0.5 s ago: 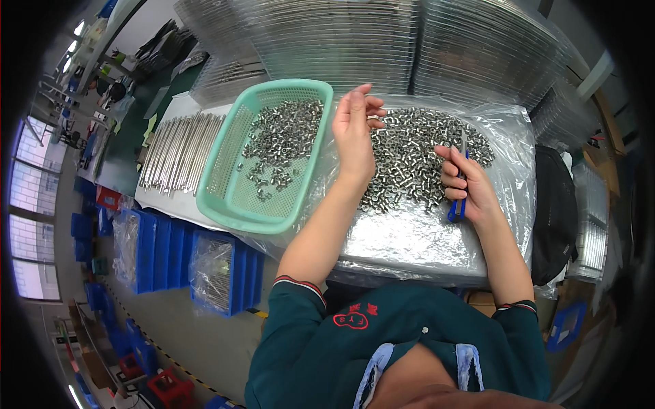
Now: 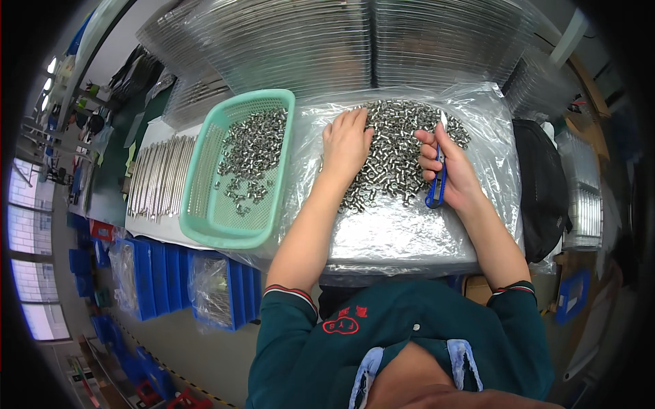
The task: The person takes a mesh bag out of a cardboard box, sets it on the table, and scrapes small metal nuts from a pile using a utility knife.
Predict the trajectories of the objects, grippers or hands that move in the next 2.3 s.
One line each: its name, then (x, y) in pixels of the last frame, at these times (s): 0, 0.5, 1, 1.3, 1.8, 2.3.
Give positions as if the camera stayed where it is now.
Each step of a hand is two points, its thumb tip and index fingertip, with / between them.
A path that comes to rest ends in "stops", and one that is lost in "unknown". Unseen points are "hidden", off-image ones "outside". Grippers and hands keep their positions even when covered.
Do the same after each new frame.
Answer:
left hand: (371, 129)/(366, 110) (398, 133)/(395, 123) (411, 147)/(413, 133) (409, 143)/(410, 132) (409, 143)/(411, 129) (412, 147)/(415, 134)
right hand: (440, 124)/(414, 136) (426, 134)/(408, 142) (423, 139)/(419, 145) (423, 136)/(413, 146) (423, 137)/(414, 147) (423, 137)/(421, 148)

